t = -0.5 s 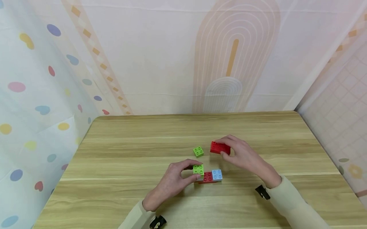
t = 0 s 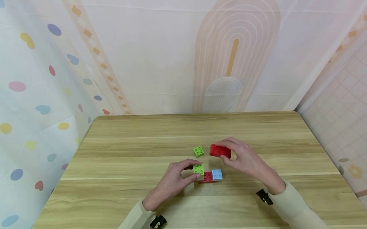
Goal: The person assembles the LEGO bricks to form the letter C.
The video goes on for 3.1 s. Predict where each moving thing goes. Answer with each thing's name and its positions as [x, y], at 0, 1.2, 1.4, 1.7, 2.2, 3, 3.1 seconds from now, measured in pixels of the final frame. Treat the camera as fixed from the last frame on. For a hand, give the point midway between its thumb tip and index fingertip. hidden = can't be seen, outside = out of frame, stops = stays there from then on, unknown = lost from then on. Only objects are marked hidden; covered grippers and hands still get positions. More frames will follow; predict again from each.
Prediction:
red 2x4 LEGO brick: [220, 151] [213, 164] [211, 166] [210, 168] stops
right hand: [210, 151] [202, 164] [201, 166] [199, 167] [198, 168] [198, 166] [198, 163]

